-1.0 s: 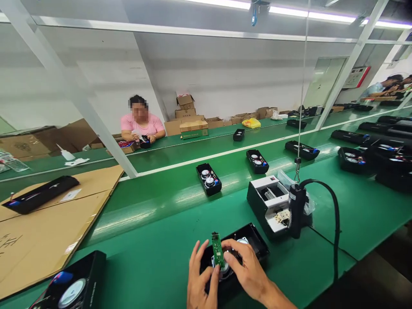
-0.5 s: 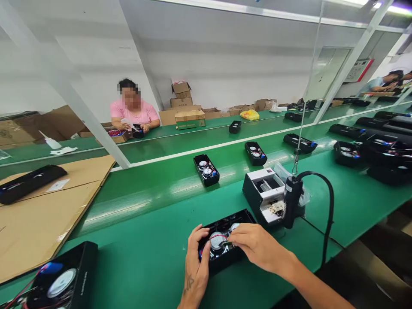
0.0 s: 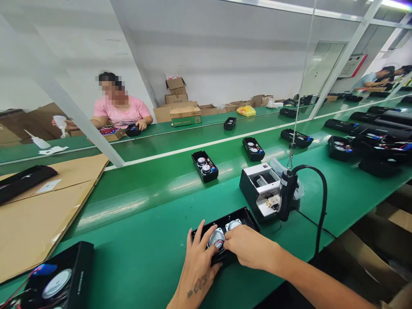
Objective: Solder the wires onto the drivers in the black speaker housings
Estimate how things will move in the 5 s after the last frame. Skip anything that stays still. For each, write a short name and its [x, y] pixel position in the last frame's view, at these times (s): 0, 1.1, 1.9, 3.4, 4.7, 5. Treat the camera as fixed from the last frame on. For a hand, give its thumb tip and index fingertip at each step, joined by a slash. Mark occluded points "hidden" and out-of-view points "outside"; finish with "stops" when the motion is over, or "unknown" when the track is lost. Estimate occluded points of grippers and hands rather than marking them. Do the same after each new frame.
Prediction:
black speaker housing with two drivers: [224, 237] [225, 237] [222, 226] [223, 225] [228, 235] [225, 237]
black corded electric screwdriver: [286, 196] [286, 196] [286, 196] [286, 196] [296, 189] [276, 219]
left hand: [215, 258]/[217, 250] [215, 254]/[217, 254] [216, 239]/[205, 235] [217, 239]/[207, 235] [217, 250]/[220, 250] [230, 253]/[230, 249]
right hand: [235, 248]/[232, 253] [231, 257]/[222, 258] [218, 239]/[212, 228] [219, 235]/[211, 222] [271, 195]/[275, 185] [245, 235]/[248, 219]

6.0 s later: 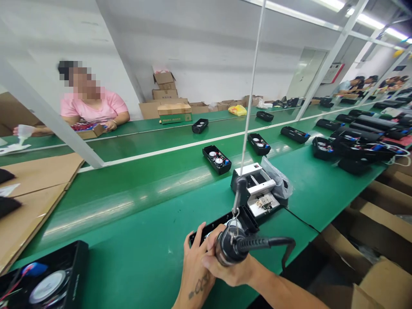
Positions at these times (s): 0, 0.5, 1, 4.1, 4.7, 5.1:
black speaker housing with two drivers: [222, 243] [228, 244] [239, 239] [170, 173] stops
black speaker housing with two drivers: [48, 282] [48, 282] [48, 282] hidden [202, 261] [208, 243]
black corded electric screwdriver: [230, 245] [308, 184] [305, 209] [276, 196] stops
right hand: [202, 260]/[216, 260] [280, 180]/[287, 178] [276, 210]/[276, 200] unknown

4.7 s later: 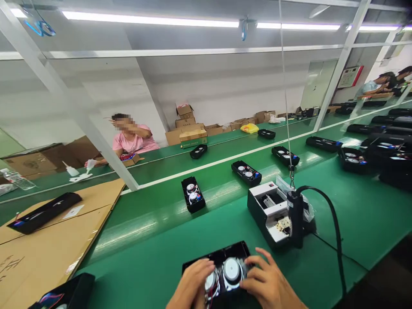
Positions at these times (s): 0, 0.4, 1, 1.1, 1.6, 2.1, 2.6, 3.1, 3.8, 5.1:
black speaker housing with two drivers: [217, 273] [224, 261] [223, 261] [223, 260] [225, 259] [224, 256] [226, 249] [222, 249] [224, 254] [239, 261]
black corded electric screwdriver: [295, 218] [295, 218] [295, 218] [295, 218] [295, 218] [295, 218] [295, 218] [295, 218] [295, 218] [308, 230]
small green circuit board: hidden [232, 292] [228, 257] [230, 256] hidden hidden hidden hidden hidden hidden
right hand: [252, 276]/[241, 281] [248, 292]/[239, 279] [231, 253]/[222, 253] [235, 257]/[224, 261] [231, 269]/[226, 278] [235, 281]/[230, 280] [227, 275]/[220, 260] [223, 263]/[216, 253] [250, 238]/[247, 222] [282, 227]/[285, 221]

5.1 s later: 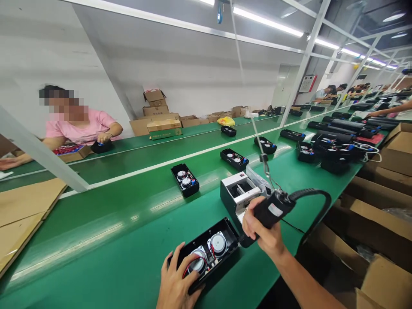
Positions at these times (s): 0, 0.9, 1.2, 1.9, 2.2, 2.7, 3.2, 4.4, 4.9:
black speaker housing with two drivers: [206, 255] [202, 258] [202, 257] [207, 257] [201, 263] [200, 262] [203, 255] [131, 202] [131, 202]
black corded electric screwdriver: [267, 215] [236, 236] [245, 232] [263, 213] [230, 240] [207, 249] [201, 268] hidden [254, 208]
left hand: [194, 276]/[197, 276] [193, 278]/[198, 275] [195, 276]/[195, 273] [203, 279]/[200, 279] [205, 280]/[207, 273] [206, 277]/[206, 267] [196, 272]/[201, 259] outside unknown
right hand: [246, 214]/[250, 209] [215, 244]/[221, 238] [226, 237]/[232, 229] [244, 217]/[247, 211] [203, 256]/[208, 245] [186, 266]/[192, 255] [178, 287]/[187, 281] unknown

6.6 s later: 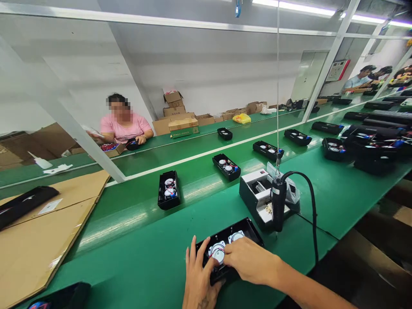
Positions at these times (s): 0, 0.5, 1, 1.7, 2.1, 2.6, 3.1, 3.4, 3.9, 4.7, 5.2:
black speaker housing with two drivers: [227, 250] [228, 248] [224, 240] [221, 238] [226, 242] [231, 246] [241, 243] [240, 247] [235, 244] [237, 245] [239, 244]
black corded electric screwdriver: [278, 204] [278, 204] [278, 204] [278, 204] [278, 204] [277, 204] [316, 186] [285, 191] [307, 186] [338, 184] [319, 178]
left hand: [212, 275]/[216, 266] [216, 273]/[221, 268] [217, 254]/[209, 250] [218, 255]/[208, 250] [220, 262]/[213, 257] [215, 269]/[217, 269] [220, 268]/[221, 268] [223, 269]/[222, 267] [222, 269]/[222, 267] [221, 268]/[223, 269] [221, 267]/[220, 264]
right hand: [234, 263]/[230, 267] [234, 270]/[225, 268] [223, 252]/[216, 243] [220, 255]/[216, 246] [223, 259]/[214, 248] [269, 206]/[272, 204] [290, 185]/[295, 182] [268, 198]/[270, 192] [284, 183]/[290, 182] [308, 177]/[313, 172] [292, 177]/[300, 179]

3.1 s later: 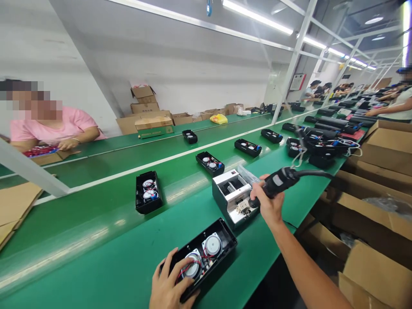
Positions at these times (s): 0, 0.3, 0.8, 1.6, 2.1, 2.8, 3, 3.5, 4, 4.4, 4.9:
black speaker housing with two drivers: [201, 257] [202, 259] [201, 257] [202, 257] [201, 255] [201, 258] [202, 257] [201, 257] [200, 256] [201, 257] [197, 266]
black corded electric screwdriver: [276, 185] [250, 191] [269, 186] [290, 183] [277, 178] [258, 189] [260, 195] [302, 187] [274, 182] [256, 193] [221, 242]
left hand: [189, 283]/[190, 283] [192, 284]/[190, 282] [191, 284]/[190, 282] [190, 283]/[191, 283] [190, 281]/[189, 278] [190, 282]/[191, 282] [190, 282]/[193, 283] [189, 281]/[189, 281] [191, 281]/[188, 280] [188, 281]/[190, 281] [195, 282]/[199, 278]
right hand: [254, 185]/[259, 182] [235, 200]/[238, 194] [249, 185]/[255, 182] [267, 178]/[272, 172] [255, 178]/[263, 180] [240, 193]/[245, 190] [242, 197]/[247, 193] [285, 177]/[285, 174] [252, 182]/[259, 181] [238, 198]/[244, 195] [188, 264]/[196, 251]

